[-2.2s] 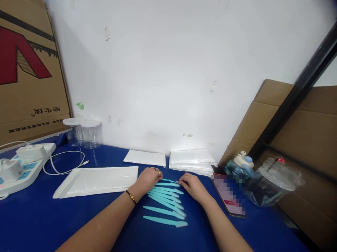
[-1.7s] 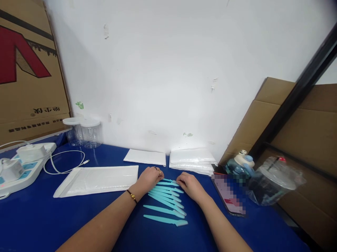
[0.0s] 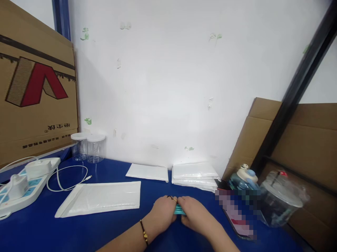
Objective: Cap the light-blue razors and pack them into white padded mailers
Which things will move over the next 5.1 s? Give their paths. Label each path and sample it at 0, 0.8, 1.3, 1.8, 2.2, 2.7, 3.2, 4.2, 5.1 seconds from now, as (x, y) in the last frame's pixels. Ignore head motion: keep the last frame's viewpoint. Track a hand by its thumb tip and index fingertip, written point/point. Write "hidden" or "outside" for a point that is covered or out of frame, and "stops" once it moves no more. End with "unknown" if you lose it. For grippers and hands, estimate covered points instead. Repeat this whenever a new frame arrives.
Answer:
bunch of light-blue razors: (179, 209) (177, 214) (202, 196) (210, 193) (214, 194) (211, 191) (207, 192) (178, 167) hidden
white padded mailer: (101, 198) (101, 198) (100, 199) (146, 203) (173, 224) (162, 217) (156, 214) (163, 196) (169, 204)
left hand: (174, 216)/(175, 208) (190, 232)/(175, 225) (126, 204)/(133, 179) (145, 175)/(140, 167) (156, 242)/(183, 202) (162, 251)/(184, 205) (165, 235)/(168, 204) (174, 199)/(165, 166) (166, 193)/(173, 188)
right hand: (186, 216)/(178, 208) (178, 217)/(164, 200) (202, 180)/(202, 185) (206, 180)/(204, 180) (213, 179)/(211, 177) (211, 178)/(211, 177) (207, 177)/(204, 178) (163, 174)/(164, 165) (179, 167)/(176, 160)

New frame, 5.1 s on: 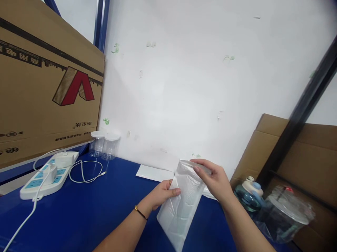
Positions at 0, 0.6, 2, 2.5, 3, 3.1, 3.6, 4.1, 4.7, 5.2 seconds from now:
white padded mailer: (182, 203) (183, 183) (200, 173) hidden hidden hidden hidden hidden hidden hidden
white padded mailer: (155, 174) (155, 174) (154, 172) (148, 157) (164, 175) (168, 181) (172, 195) (170, 190) (167, 188) (151, 181)
stack of white padded mailers: (209, 191) (209, 191) (201, 181) (185, 175) (169, 169) (166, 167) stops
bunch of light-blue razors: hidden hidden hidden hidden hidden hidden hidden (195, 212) (191, 210) (187, 208)
left hand: (181, 192)/(184, 190) (179, 193)/(188, 197) (143, 168)/(140, 168) (133, 158)/(133, 157) (148, 165)/(147, 164) (152, 169)/(151, 167) (155, 175)/(153, 176) (160, 163)/(154, 164) (158, 161)/(152, 163) (143, 158)/(136, 159)
right hand: (195, 170)/(191, 163) (209, 170)/(207, 173) (220, 197)/(215, 195) unknown

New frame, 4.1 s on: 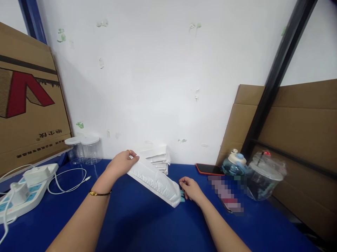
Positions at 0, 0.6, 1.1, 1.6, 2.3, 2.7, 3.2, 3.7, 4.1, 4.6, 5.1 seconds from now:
white padded mailer: (154, 181) (148, 180) (130, 177) (119, 185) (105, 195) stops
bunch of light-blue razors: (182, 195) (176, 195) (173, 193) (166, 199) (170, 198) stops
left hand: (138, 157)/(135, 159) (135, 156)/(131, 159) (116, 157)/(112, 159) unknown
right hand: (180, 183)/(179, 184) (171, 204)/(167, 190) (176, 198)/(175, 195) (175, 205)/(173, 196) (182, 185)/(179, 184) (178, 185)/(178, 185) (186, 183)/(186, 184) (190, 190)/(189, 189) (189, 190)/(190, 189) (184, 184)/(186, 184) (186, 186)/(184, 183)

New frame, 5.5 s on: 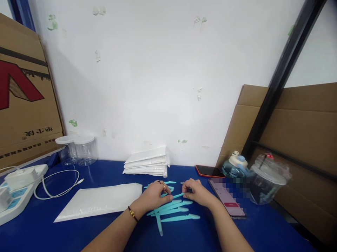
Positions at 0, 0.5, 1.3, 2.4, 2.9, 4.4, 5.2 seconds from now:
left hand: (172, 197)/(169, 195) (156, 183)/(156, 184) (163, 185)/(162, 186) (157, 189)/(156, 188) (165, 201)/(163, 196) (167, 204)/(165, 203) (155, 189)/(155, 191)
right hand: (185, 195)/(184, 194) (193, 189)/(192, 188) (187, 187)/(188, 190) (180, 186)/(183, 195) (182, 198)/(182, 196) (184, 203)/(185, 201) (187, 190)/(187, 193)

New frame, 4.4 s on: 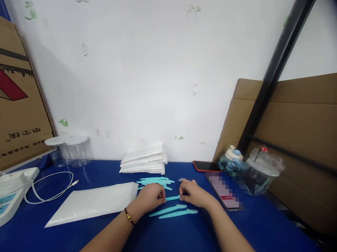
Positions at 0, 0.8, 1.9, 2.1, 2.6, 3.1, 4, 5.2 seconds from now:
light-blue razor: (179, 213) (179, 213) (179, 213) (178, 214) (164, 192) hidden hidden hidden
light-blue razor: hidden hidden hidden hidden hidden hidden (163, 183) (165, 208)
left hand: (165, 201)/(163, 201) (152, 187)/(153, 189) (149, 184)/(149, 182) (159, 191)/(158, 189) (162, 193)/(161, 198) (162, 185)/(162, 192) (160, 181)/(160, 190) (155, 189)/(157, 188)
right hand: (182, 199)/(183, 197) (184, 186)/(185, 189) (189, 188)/(189, 187) (192, 215)/(191, 208) (190, 197)/(191, 195) (192, 186)/(189, 186) (182, 182)/(181, 182) (195, 189)/(192, 189)

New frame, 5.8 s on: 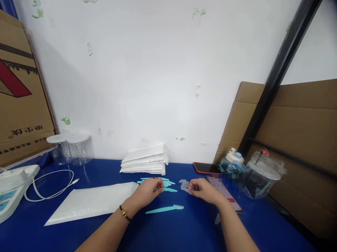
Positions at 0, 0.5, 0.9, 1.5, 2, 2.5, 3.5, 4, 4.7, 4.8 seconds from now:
light-blue razor: (165, 189) (167, 190) (168, 200) (167, 206) stops
light-blue razor: hidden hidden hidden hidden hidden (165, 183) (168, 196) (171, 199) (165, 203) (165, 203)
left hand: (163, 189)/(162, 190) (165, 191)/(164, 191) (165, 197)/(164, 197) (159, 191)/(160, 191) (159, 191)/(159, 191) (164, 188)/(163, 190) (167, 196)/(166, 197) (170, 200)/(169, 201) (155, 184)/(155, 184) (156, 183)/(155, 184)
right hand: (191, 193)/(190, 194) (179, 193)/(180, 194) (181, 199)/(181, 198) (222, 223)/(220, 222) (185, 188)/(183, 184) (188, 183)/(186, 186) (181, 197)/(183, 198) (177, 201)/(178, 202) (208, 193)/(208, 194) (207, 193)/(207, 194)

